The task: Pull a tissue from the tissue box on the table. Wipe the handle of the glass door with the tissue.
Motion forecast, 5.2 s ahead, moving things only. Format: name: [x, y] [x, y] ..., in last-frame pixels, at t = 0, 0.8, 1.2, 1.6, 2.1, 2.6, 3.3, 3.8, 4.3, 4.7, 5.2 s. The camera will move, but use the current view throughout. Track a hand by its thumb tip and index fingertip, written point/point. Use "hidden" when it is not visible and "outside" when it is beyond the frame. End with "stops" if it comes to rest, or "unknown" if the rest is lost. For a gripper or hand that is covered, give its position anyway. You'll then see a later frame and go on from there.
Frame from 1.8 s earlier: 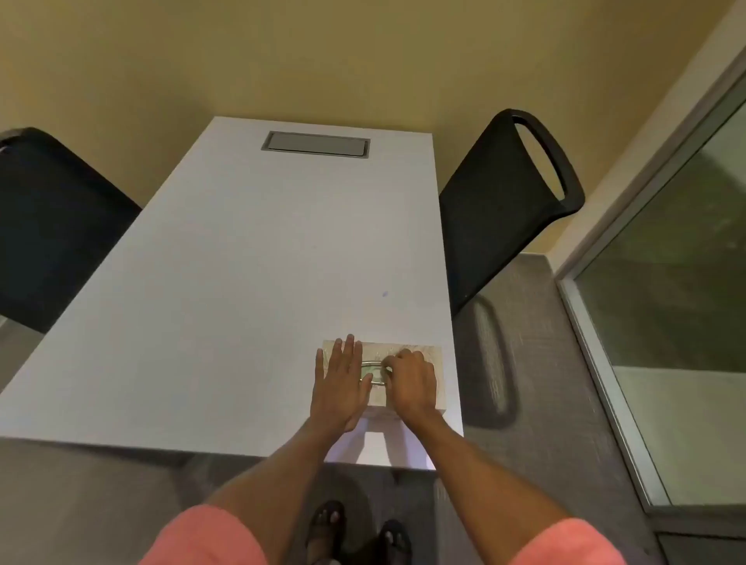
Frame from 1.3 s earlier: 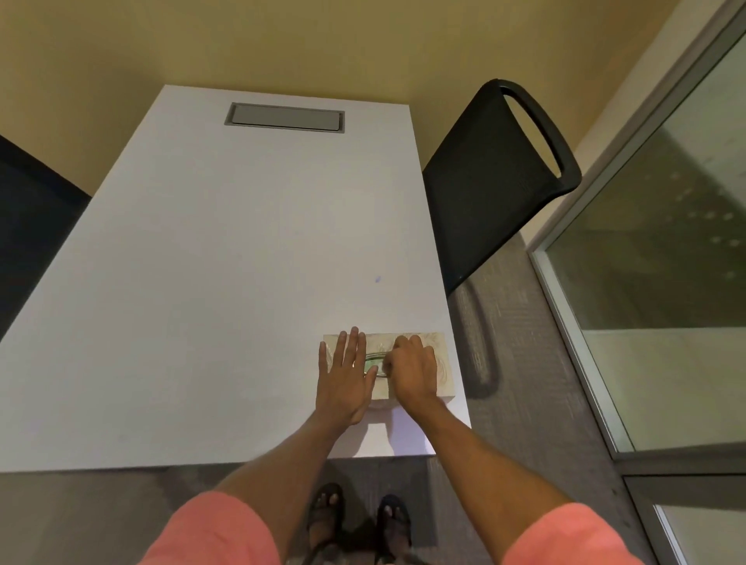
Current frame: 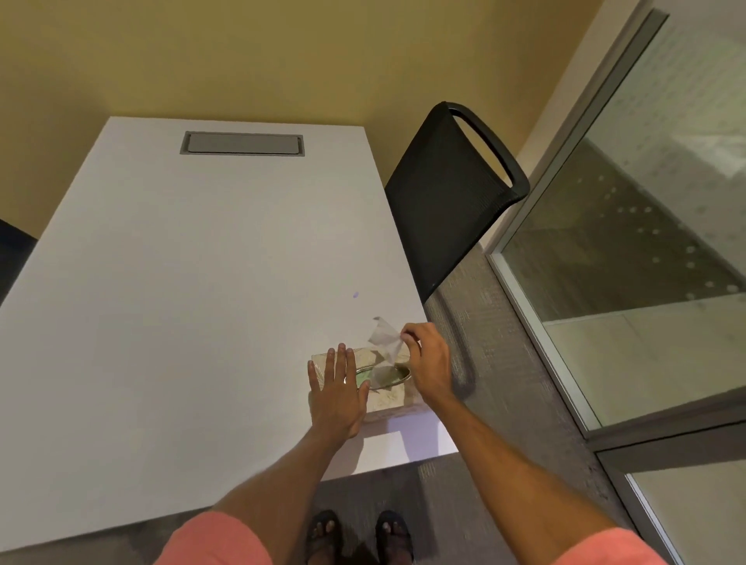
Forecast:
white paper tissue: [387, 341] [540, 364] [679, 411] outside outside outside outside outside outside outside outside
left hand: [366, 379]/[347, 348] [532, 352]/[545, 355] [679, 394]/[665, 380] outside outside outside outside outside outside outside outside
right hand: [410, 335]/[403, 336] [580, 355]/[571, 350] [708, 419]/[717, 405] outside outside outside outside outside outside outside outside

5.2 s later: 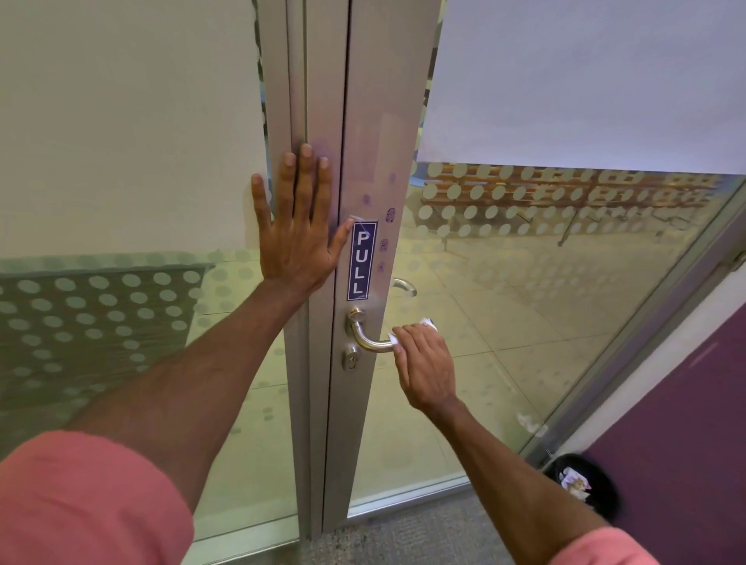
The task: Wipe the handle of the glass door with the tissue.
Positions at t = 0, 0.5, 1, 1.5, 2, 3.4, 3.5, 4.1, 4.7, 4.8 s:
white paper tissue: [420, 327] [423, 329] [404, 341] [398, 344] [427, 328] [457, 333] [454, 346] [407, 339] [371, 339] [378, 339]
right hand: [398, 341]/[397, 333] [404, 343]/[397, 334] [363, 347]/[367, 332] [351, 374]/[361, 328] [418, 346]/[410, 329] [467, 332]/[453, 325] [459, 342]/[451, 337] [415, 344]/[412, 332] [378, 348]/[374, 330] [383, 351]/[380, 334]

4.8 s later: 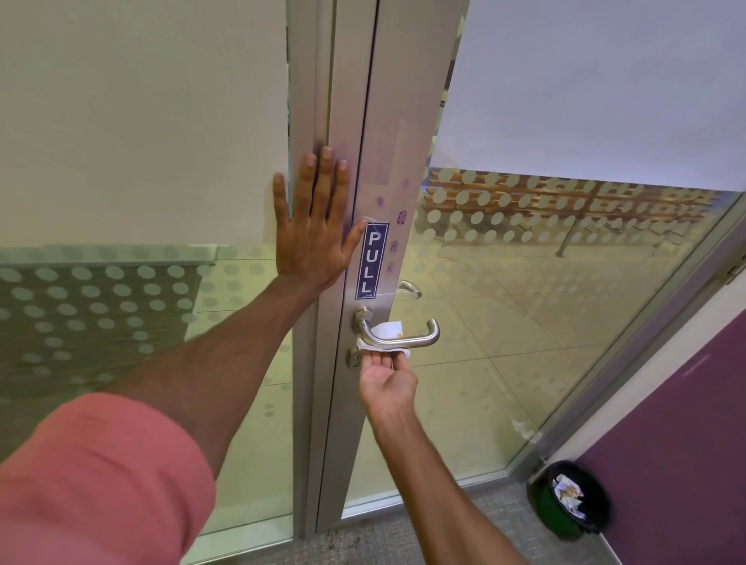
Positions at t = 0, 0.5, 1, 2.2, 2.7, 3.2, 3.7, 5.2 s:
white paper tissue: [385, 337] [397, 334] [426, 326] [370, 339] [369, 311] [368, 311] [370, 314] [368, 327]
right hand: [389, 348]/[386, 332] [408, 348]/[402, 329] [427, 332]/[429, 316] [388, 338]/[376, 326] [360, 343]/[358, 301] [355, 347]/[359, 303] [353, 350]/[346, 310] [365, 359]/[354, 319]

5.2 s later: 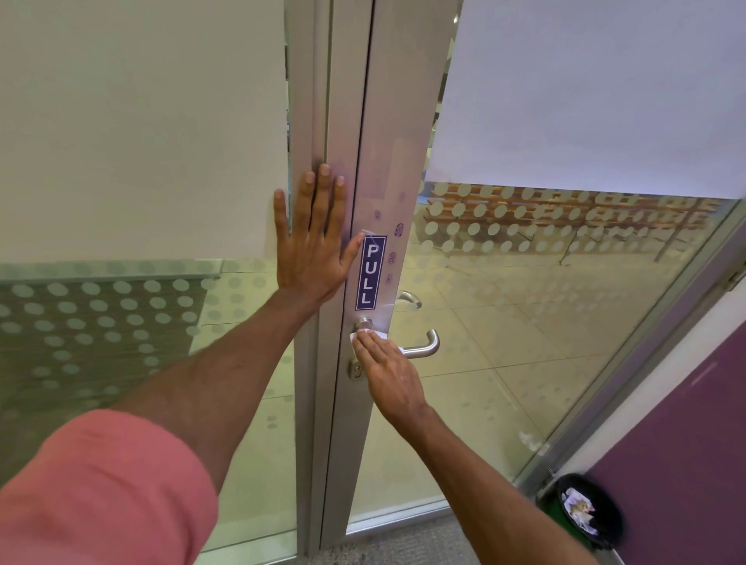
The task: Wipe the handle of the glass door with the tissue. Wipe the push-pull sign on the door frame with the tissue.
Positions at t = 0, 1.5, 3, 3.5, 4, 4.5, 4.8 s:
white paper tissue: [368, 338] [369, 433] [388, 219] [377, 209] [366, 222] [356, 240] [354, 241]
left hand: [364, 227]/[334, 173] [354, 439]/[351, 440] [350, 219]/[325, 162] [351, 220]/[325, 168] stops
right hand: [366, 370]/[354, 330] [390, 422]/[370, 425] [400, 238]/[408, 188] [376, 224]/[403, 190] [367, 233]/[387, 199] [365, 245]/[379, 205] [364, 247]/[372, 209]

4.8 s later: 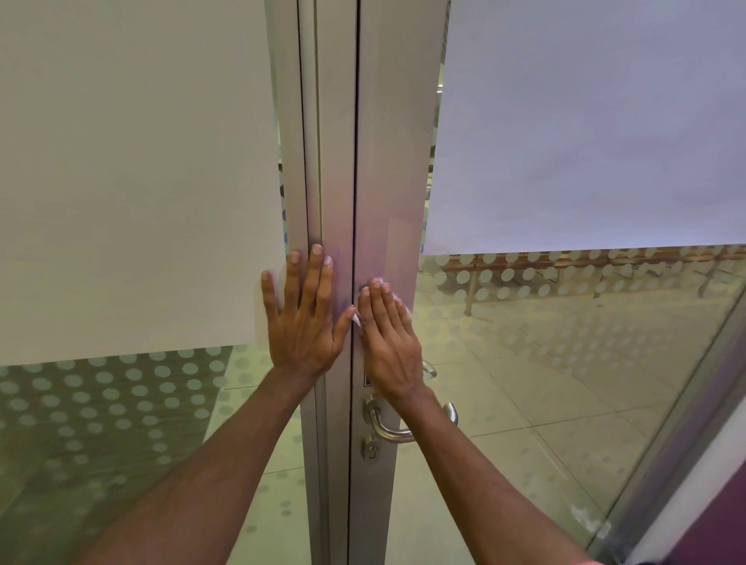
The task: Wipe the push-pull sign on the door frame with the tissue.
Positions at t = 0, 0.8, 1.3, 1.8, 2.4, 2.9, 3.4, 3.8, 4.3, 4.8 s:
white paper tissue: [358, 318] [372, 304] [357, 312] [371, 351] [382, 349] [389, 350] [383, 338] [388, 343] [369, 354] [377, 317]
right hand: [369, 323]/[373, 286] [378, 315]/[396, 278] [361, 327]/[370, 288] [380, 360]/[373, 324] [395, 355]/[378, 324] [405, 361]/[385, 335] [396, 340]/[390, 307] [407, 344]/[387, 316] [392, 363]/[365, 337] [397, 317]/[376, 289]

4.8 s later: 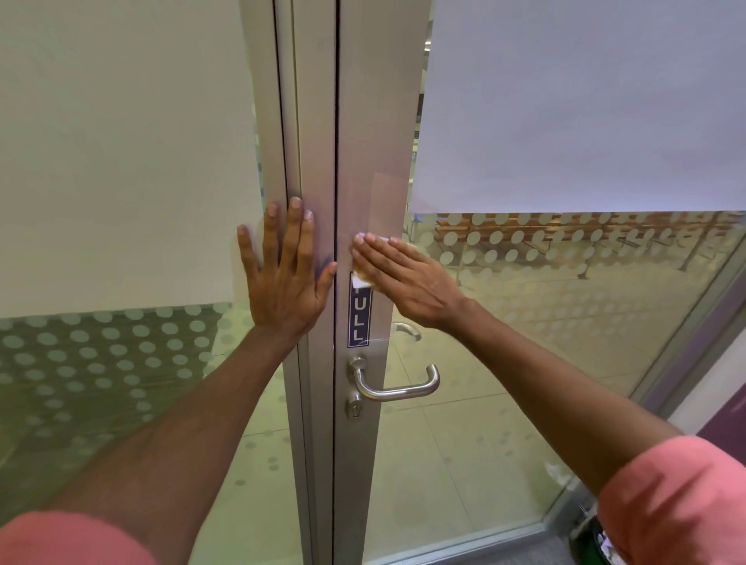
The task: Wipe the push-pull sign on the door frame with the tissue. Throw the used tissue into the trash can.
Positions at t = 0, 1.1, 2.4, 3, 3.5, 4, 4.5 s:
white paper tissue: [360, 277] [350, 267] [409, 467] outside outside [738, 540] [742, 480]
left hand: [333, 255]/[302, 209] [337, 263]/[302, 210] [354, 470]/[371, 488] outside outside [727, 538]/[733, 534] [699, 472]/[688, 468]
right hand: [381, 279]/[359, 248] [369, 269]/[371, 227] [407, 468]/[392, 446] outside outside outside/[736, 529] outside

